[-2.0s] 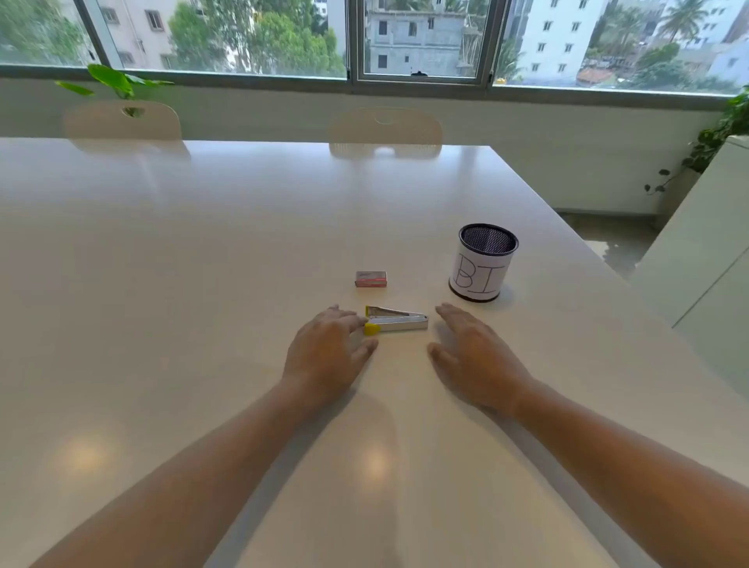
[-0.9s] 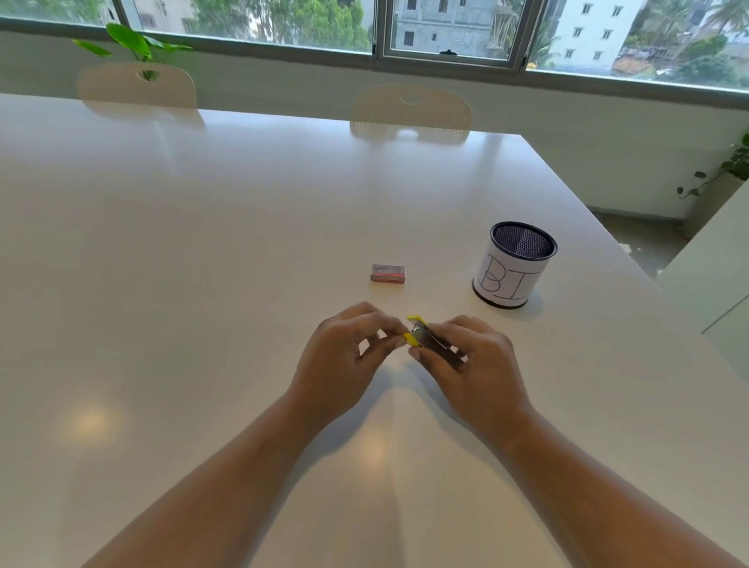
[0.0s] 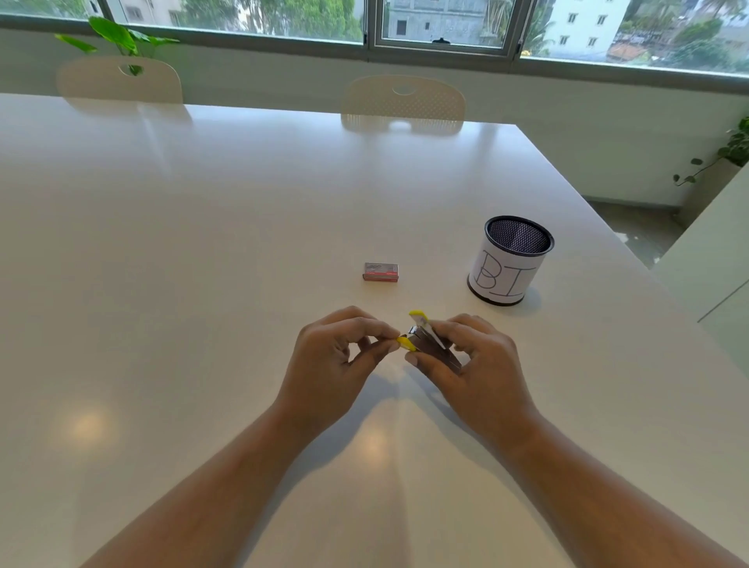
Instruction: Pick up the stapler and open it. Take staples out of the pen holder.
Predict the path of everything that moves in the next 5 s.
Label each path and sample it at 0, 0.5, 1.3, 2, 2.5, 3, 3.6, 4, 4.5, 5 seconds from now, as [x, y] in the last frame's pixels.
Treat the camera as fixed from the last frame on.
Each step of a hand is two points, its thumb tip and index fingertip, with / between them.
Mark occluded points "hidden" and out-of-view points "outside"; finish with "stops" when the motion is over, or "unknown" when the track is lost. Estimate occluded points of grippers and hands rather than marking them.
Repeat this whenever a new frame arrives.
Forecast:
silver stapler with yellow tips: [429, 343] [430, 343] [422, 337] [438, 333] [406, 351] [405, 361] [402, 365] [402, 366] [392, 359] [395, 367]
left hand: [393, 339]/[397, 333] [393, 340]/[395, 334] [419, 340]/[404, 314] [376, 325]/[353, 300] [434, 305]/[438, 363] [430, 307]/[432, 343] [425, 303]/[432, 344] [424, 306]/[428, 342] [415, 301]/[418, 343] [419, 306]/[425, 351]
right hand: [408, 351]/[415, 326] [408, 353]/[416, 324] [407, 351]/[414, 321] [509, 314]/[503, 289] [468, 321]/[459, 293] [448, 296]/[448, 283] [439, 301]/[433, 297] [424, 323]/[427, 326] [445, 303]/[433, 294] [449, 315]/[433, 306]

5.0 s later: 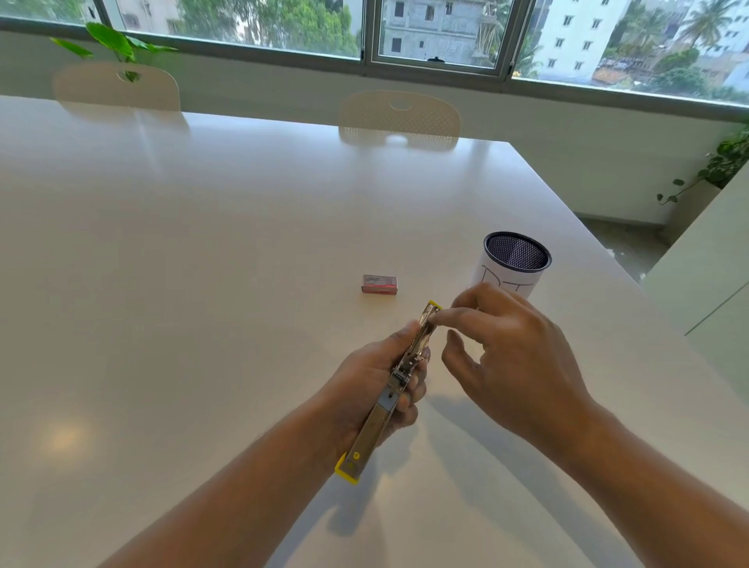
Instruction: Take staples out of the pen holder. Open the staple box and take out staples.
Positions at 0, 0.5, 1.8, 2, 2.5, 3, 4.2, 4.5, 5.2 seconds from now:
silver stapler with yellow tips: [397, 382] [397, 380] [396, 372] [409, 376] [475, 347] [394, 361] [409, 347] [409, 345] [406, 351]
left hand: [422, 320]/[427, 366] [422, 320]/[426, 358] [421, 309]/[423, 352] [439, 308]/[448, 356] [475, 341]/[444, 359] [424, 306]/[424, 356] [426, 363]/[416, 357] [411, 364]/[409, 353] [417, 360]/[409, 326]
right hand: [452, 331]/[436, 321] [418, 343]/[420, 338] [452, 307]/[444, 317] [455, 326]/[428, 318] [440, 345]/[449, 334] [453, 321]/[470, 339] [489, 232]/[479, 233] [434, 349]/[415, 327] [431, 362]/[425, 352]

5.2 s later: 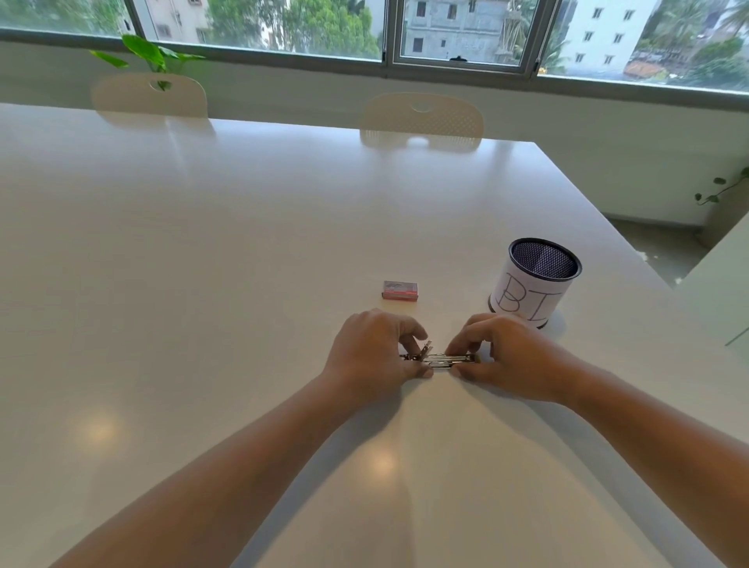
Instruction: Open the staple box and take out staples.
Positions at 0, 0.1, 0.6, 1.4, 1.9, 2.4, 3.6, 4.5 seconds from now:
small red staple box: [400, 290] [400, 290] [399, 291] [411, 328] [432, 349] [434, 369] [426, 369] [430, 365]
left hand: [437, 370]/[430, 334] [445, 370]/[427, 324] [352, 283]/[355, 289] [403, 315]/[416, 331] [424, 333]/[446, 331] [464, 379]/[455, 346] [451, 380]/[453, 349] [454, 376]/[454, 348]
right hand: [452, 372]/[445, 362] [443, 369]/[442, 349] [401, 295]/[401, 270] [408, 359]/[414, 320] [422, 388]/[445, 322] [446, 357]/[450, 351] [465, 360]/[458, 358] [476, 343]/[453, 336]

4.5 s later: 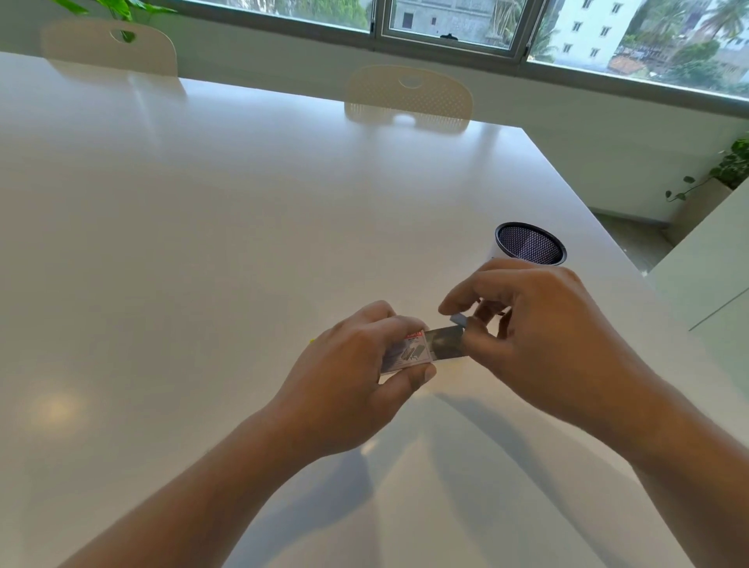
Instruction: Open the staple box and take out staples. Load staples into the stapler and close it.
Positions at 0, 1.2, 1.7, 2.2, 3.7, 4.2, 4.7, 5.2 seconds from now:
silver stapler with yellow tips: [407, 342] [407, 342] [407, 342] [407, 342] [407, 342] [390, 344] stops
small red staple box: [412, 350] [405, 335] [398, 292] stops
short silver strip of staples: [460, 320] [448, 342] [466, 349] [467, 340] [441, 329] [415, 339] stops
left hand: [437, 362]/[437, 333] [423, 348]/[409, 326] [404, 302]/[405, 279] [440, 300]/[420, 309] [398, 345]/[386, 319] [378, 349]/[385, 335] stops
right hand: [461, 328]/[438, 320] [453, 354]/[445, 337] [458, 363]/[455, 343] [461, 355]/[473, 318] [450, 339]/[443, 334] [425, 347]/[420, 344] stops

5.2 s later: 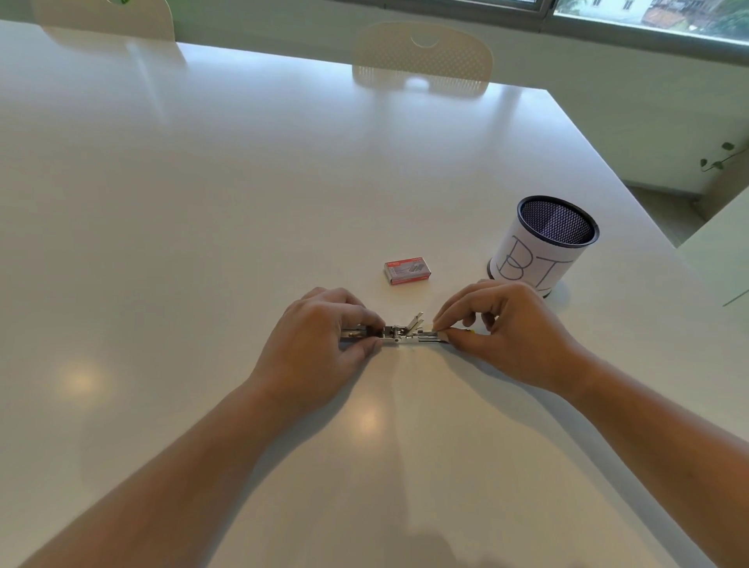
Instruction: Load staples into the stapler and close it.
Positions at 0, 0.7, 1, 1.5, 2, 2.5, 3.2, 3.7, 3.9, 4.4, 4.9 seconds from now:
silver stapler with yellow tips: [397, 335] [397, 334] [397, 334] [398, 333] [394, 332] [394, 332] [416, 326] [426, 343] [427, 335] [433, 350] [438, 343]
left hand: [381, 338]/[389, 325] [379, 338]/[388, 325] [381, 339]/[388, 327] [380, 338]/[386, 327] [376, 338]/[382, 327] [351, 339]/[351, 327] [408, 333]/[371, 289] [413, 362]/[410, 309] [412, 358]/[404, 311] [416, 361]/[406, 329] [409, 362]/[403, 309]
right hand: [441, 336]/[435, 332] [439, 342]/[426, 330] [451, 347]/[440, 338] [449, 340]/[436, 297] [435, 352]/[426, 330] [459, 342]/[451, 326] [399, 343]/[410, 274] [419, 355]/[415, 316] [436, 353]/[435, 316] [439, 362]/[439, 335] [453, 360]/[444, 322]

